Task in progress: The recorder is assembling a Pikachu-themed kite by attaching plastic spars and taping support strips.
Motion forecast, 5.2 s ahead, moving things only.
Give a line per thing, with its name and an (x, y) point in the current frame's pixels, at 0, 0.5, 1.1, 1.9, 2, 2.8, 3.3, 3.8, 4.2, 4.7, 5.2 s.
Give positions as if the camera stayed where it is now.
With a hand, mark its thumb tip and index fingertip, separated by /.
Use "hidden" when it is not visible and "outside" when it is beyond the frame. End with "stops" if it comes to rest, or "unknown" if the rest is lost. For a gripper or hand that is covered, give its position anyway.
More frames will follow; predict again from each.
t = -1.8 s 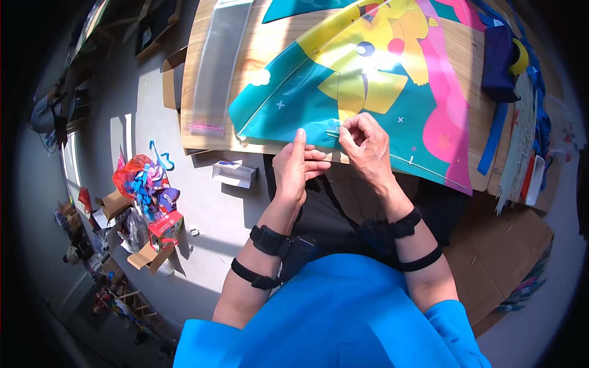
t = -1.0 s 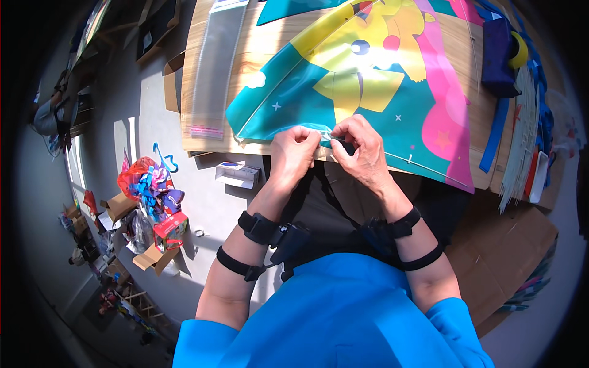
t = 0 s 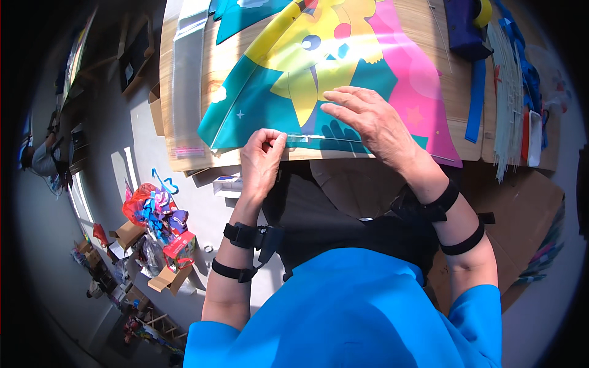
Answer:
Pikachu kite sail: (322, 87) (324, 89) (324, 86) (336, 81) stops
clear tape strip: (298, 139) (304, 139) (327, 154) (293, 136) (298, 137) (298, 145) (332, 153) (327, 150) (330, 144) (341, 142) (356, 145)
left hand: (284, 135)/(282, 139) (295, 147)/(290, 151) (311, 172)/(307, 170) (275, 134)/(276, 133) (279, 137)/(282, 137) (285, 145)/(285, 142) (316, 174)/(314, 174) (308, 159)/(307, 158) (309, 144)/(312, 143) (323, 141)/(324, 143) (337, 143)/(336, 145)
right hand: (352, 116)/(327, 104) (331, 126)/(305, 103) (349, 118)/(329, 104) (452, 135)/(457, 125) (447, 133)/(452, 118) (372, 94)/(352, 75) (355, 112)/(353, 111) (374, 137)/(373, 124) (329, 188)/(320, 164) (294, 185)/(296, 150) (290, 188)/(300, 141)

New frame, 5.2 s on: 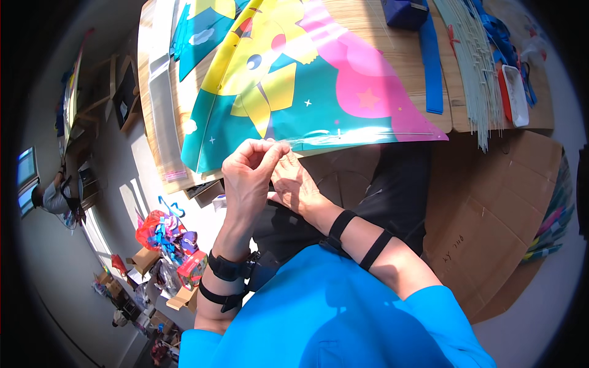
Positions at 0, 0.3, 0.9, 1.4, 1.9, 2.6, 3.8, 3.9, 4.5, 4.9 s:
clear tape strip: (296, 144) (308, 140) (320, 127) (264, 143) (273, 150) (267, 150) (266, 155) (266, 154) (259, 159) (261, 160)
left hand: (277, 146)/(278, 148) (291, 137)/(290, 139) (304, 125)/(303, 128) (245, 146)/(250, 149) (260, 154)/(265, 158) (251, 154)/(257, 156) (251, 158)/(256, 161) (251, 158)/(257, 161) (246, 165)/(251, 167) (248, 166)/(252, 169)
right hand: (265, 195)/(265, 151) (256, 200)/(259, 154) (270, 196)/(259, 160) (425, 126)/(430, 117) (364, 119)/(346, 117) (363, 129)/(344, 124) (354, 133)/(345, 124) (353, 134)/(345, 124) (344, 130)/(344, 126) (358, 132)/(354, 126)

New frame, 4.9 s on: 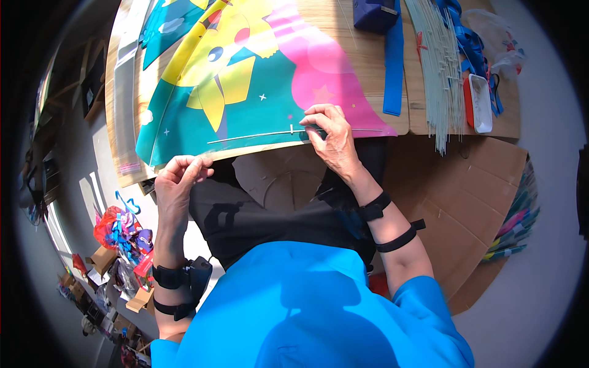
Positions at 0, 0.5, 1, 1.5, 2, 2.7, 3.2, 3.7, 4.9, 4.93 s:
clear tape strip: (210, 154) (212, 152) (207, 152) (204, 152) (204, 149) (205, 148) (213, 146) (215, 140) stops
left hand: (197, 159)/(201, 162) (199, 158)/(203, 160) (193, 155)/(197, 158) (194, 152)/(198, 156) (197, 151)/(199, 153) (201, 150)/(202, 153) (208, 146)/(208, 151) (205, 139)/(206, 144) (209, 141)/(209, 147) (209, 142)/(209, 147)
right hand: (311, 130)/(307, 123) (371, 134)/(372, 127) (362, 127)/(372, 128) (364, 127)/(373, 127) (356, 119)/(358, 113) (357, 129)/(363, 129) (371, 128)/(374, 125) (374, 124)/(375, 122) (367, 129)/(374, 125) (367, 129)/(374, 125)

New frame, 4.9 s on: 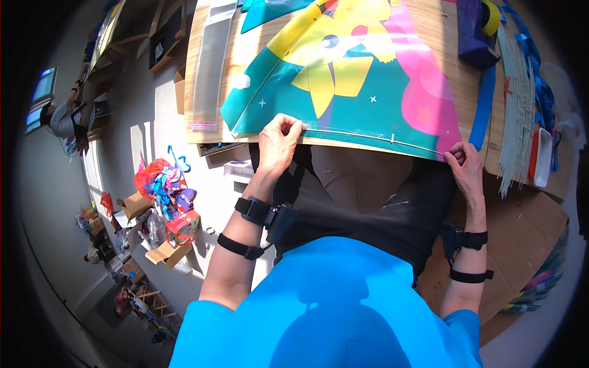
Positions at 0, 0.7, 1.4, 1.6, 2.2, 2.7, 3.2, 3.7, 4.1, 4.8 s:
left hand: (301, 123)/(298, 128) (303, 126)/(296, 132) (301, 127)/(292, 125) (301, 126)/(290, 122) (303, 126)/(289, 122) (302, 124)/(287, 119) (302, 125)/(286, 119) (304, 125)/(288, 116) (305, 126)/(290, 119) (307, 127)/(285, 119)

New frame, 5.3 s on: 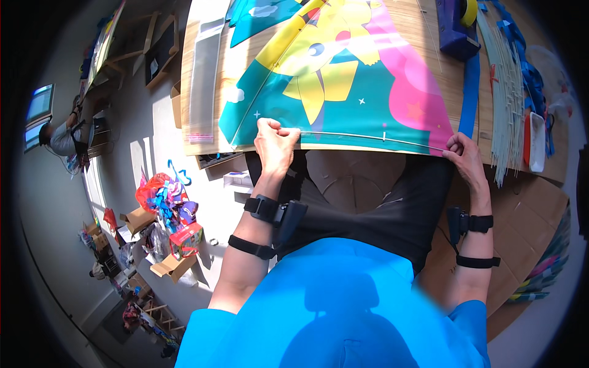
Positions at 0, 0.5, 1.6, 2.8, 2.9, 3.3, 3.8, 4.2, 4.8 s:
right hand: (446, 153)/(450, 147) (445, 154)/(450, 147) (446, 153)/(451, 147) (447, 153)/(451, 147) (447, 153)/(451, 147) (445, 153)/(450, 147) (445, 153)/(452, 146) (439, 149)/(442, 139) (436, 155)/(439, 144)

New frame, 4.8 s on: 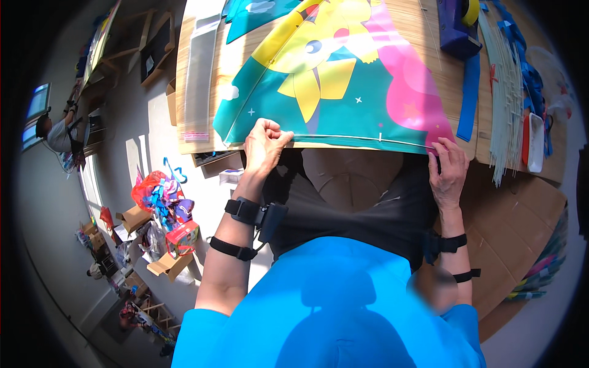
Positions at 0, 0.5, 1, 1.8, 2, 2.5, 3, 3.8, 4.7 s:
left hand: (291, 135)/(276, 131) (290, 133)/(279, 131) (289, 135)/(280, 131) (289, 130)/(284, 131) (292, 132)/(286, 135) stops
right hand: (434, 155)/(437, 144) (441, 156)/(445, 146) (447, 156)/(450, 146) stops

